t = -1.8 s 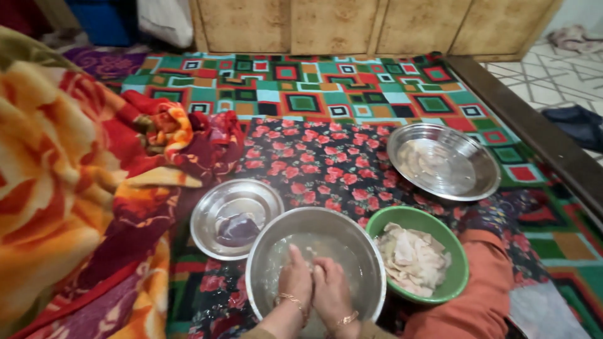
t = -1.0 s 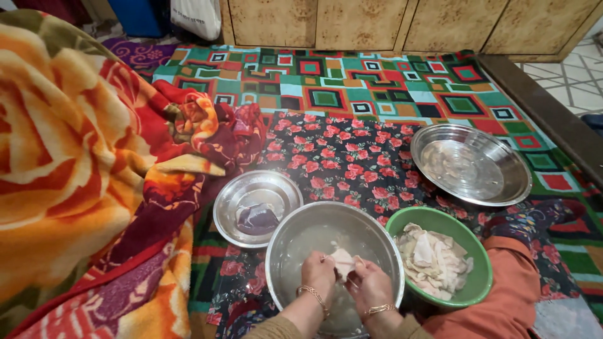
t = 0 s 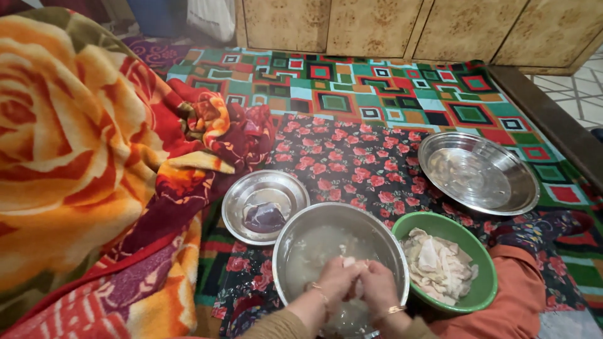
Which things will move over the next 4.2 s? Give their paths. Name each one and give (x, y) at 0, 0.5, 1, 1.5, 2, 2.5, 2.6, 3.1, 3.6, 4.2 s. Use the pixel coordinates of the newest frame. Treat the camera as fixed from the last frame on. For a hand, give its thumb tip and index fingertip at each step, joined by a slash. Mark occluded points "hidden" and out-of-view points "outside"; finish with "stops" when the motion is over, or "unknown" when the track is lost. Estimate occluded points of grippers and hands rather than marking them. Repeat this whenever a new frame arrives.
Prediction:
small pale piece of tripe: (350, 265) (371, 272) (354, 248) (345, 272) (348, 259) (344, 271) (355, 278) (345, 275) (348, 266) (344, 273)
left hand: (357, 268)/(361, 270) (307, 238)/(315, 254) (354, 248)/(358, 261) (331, 251)/(337, 261) (339, 243)/(346, 265) (343, 248)/(350, 260) (359, 260)/(361, 270) (329, 250)/(345, 266) (345, 249)/(342, 262) (318, 241)/(344, 268)
right hand: (356, 272)/(352, 267) (379, 250)/(366, 266) (362, 255)/(365, 240) (349, 269)/(348, 271) (348, 259)/(345, 267) (345, 266)/(342, 260) (353, 256)/(355, 271) (344, 273)/(342, 276) (368, 263)/(363, 263) (351, 259)/(342, 264)

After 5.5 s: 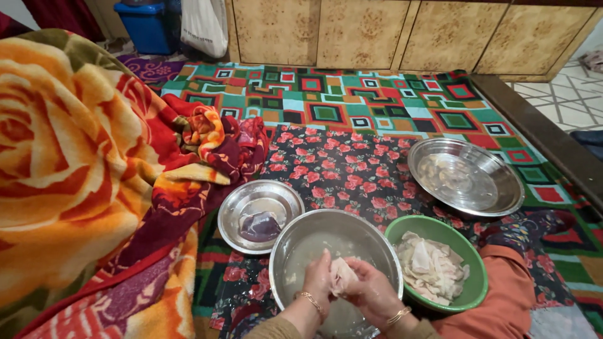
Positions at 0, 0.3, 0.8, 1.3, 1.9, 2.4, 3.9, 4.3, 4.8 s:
small pale piece of tripe: (342, 276) (353, 273) (342, 265) (347, 268) (355, 272) (355, 276) (345, 282) (340, 277) (336, 271)
left hand: (331, 252)/(339, 264) (344, 269)/(347, 265) (327, 242)/(347, 268) (341, 257)/(346, 264) (346, 268)/(346, 267) (342, 265)/(348, 271) (340, 255)/(340, 270) (302, 274)/(301, 279) (326, 269)/(329, 273)
right hand: (341, 290)/(337, 265) (352, 282)/(348, 266) (342, 264)/(350, 261) (354, 264)/(350, 264) (361, 277)/(354, 269) (361, 272)/(355, 271) (341, 264)/(334, 271) (356, 292)/(353, 290) (335, 271)/(332, 270)

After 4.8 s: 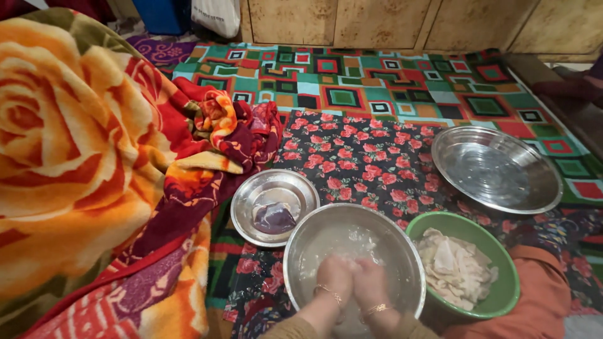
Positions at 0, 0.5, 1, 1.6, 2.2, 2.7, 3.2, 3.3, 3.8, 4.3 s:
small pale piece of tripe: (352, 266) (403, 260) (452, 254) (453, 253) hidden hidden hidden hidden hidden hidden
long pale piece of tripe: hidden hidden hidden hidden hidden hidden (369, 253) (365, 255) (347, 252) (344, 264)
left hand: (342, 264)/(345, 268) (338, 242)/(347, 256) (331, 261)/(332, 268) (324, 246)/(332, 255) (308, 244)/(313, 243) (313, 249)/(316, 249) (360, 248)/(359, 257) (356, 254)/(352, 258) (343, 244)/(347, 251) (325, 246)/(331, 259)
right hand: (351, 268)/(349, 265) (345, 272)/(340, 263) (447, 263)/(463, 251) (481, 261)/(470, 245) (350, 278)/(352, 275) (365, 299)/(357, 288) (378, 265)/(367, 248) (385, 265)/(373, 249) (368, 251)/(365, 241) (388, 263)/(387, 264)

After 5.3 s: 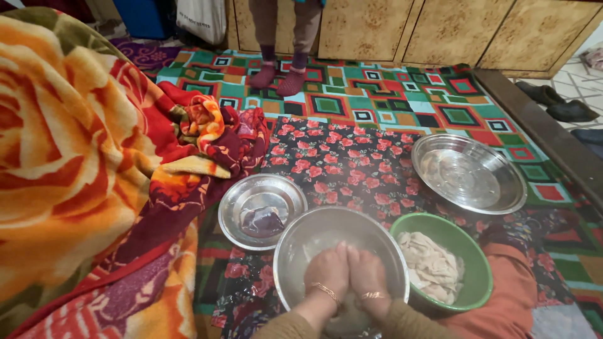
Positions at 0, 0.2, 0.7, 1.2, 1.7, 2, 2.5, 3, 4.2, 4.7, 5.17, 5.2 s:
long pale piece of tripe: (349, 272) (353, 273) (334, 270) (354, 269) (374, 268) (395, 242) (374, 260) (355, 256) (339, 254) (355, 266) stops
left hand: (340, 244)/(343, 264) (336, 252)/(337, 267) (323, 233)/(334, 252) (348, 240)/(351, 255) (361, 267)/(347, 277) (325, 285)/(333, 282) (370, 276)/(374, 251) (349, 240)/(356, 245) (345, 258)/(346, 257) (360, 251)/(353, 262) (338, 252)/(344, 249) (342, 249)/(349, 251)
right hand: (346, 258)/(349, 264) (366, 256)/(365, 252) (360, 277)/(359, 262) (347, 266)/(338, 257) (383, 243)/(387, 253) (412, 219)/(411, 233) (386, 249)/(385, 238) (366, 255)/(365, 235) (343, 270)/(348, 250) (364, 257)/(357, 258) (361, 282)/(355, 256) (361, 280)/(355, 254)

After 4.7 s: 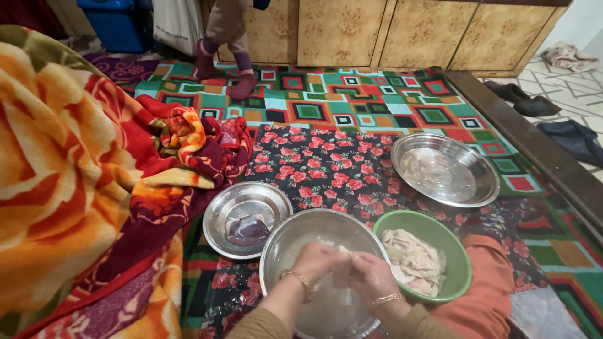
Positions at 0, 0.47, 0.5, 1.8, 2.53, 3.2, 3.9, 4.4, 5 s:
long pale piece of tripe: (341, 265) (340, 268) (342, 267) (341, 273) (335, 263) (339, 258) (345, 271) (322, 269) (300, 255)
left hand: (344, 250)/(339, 261) (324, 252)/(330, 249) (327, 250)/(335, 251) (326, 252)/(333, 260) (326, 237)/(332, 255) (314, 224)/(319, 239) (340, 245)/(343, 258) (289, 224)/(298, 236) (285, 223)/(294, 239)
right hand: (349, 255)/(343, 258) (348, 281)/(341, 256) (347, 278)/(341, 253) (344, 253)/(348, 264) (340, 251)/(340, 260) (360, 236)/(358, 248) (353, 254)/(340, 255) (343, 287)/(353, 297) (346, 289)/(349, 282)

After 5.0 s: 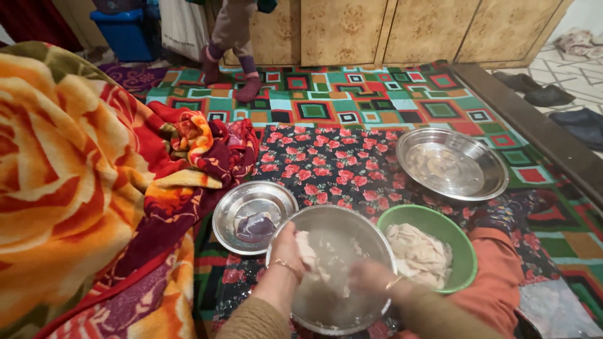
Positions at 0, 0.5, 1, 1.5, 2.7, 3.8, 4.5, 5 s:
long pale piece of tripe: (306, 251) (329, 259) (400, 233) hidden hidden (335, 271) (323, 266) (314, 263)
left hand: (291, 220)/(300, 236) (320, 223)/(323, 243) (338, 222)/(337, 231) (295, 235)/(296, 230) (304, 248)/(302, 250) (306, 227)/(318, 239) (329, 240)/(332, 246) (290, 235)/(299, 239)
right hand: (353, 284)/(355, 277) (319, 279)/(327, 277) (432, 221)/(426, 234) (357, 287)/(359, 280) (340, 292)/(347, 282) (350, 241)/(357, 259) (333, 235)/(333, 241) (320, 277)/(333, 270)

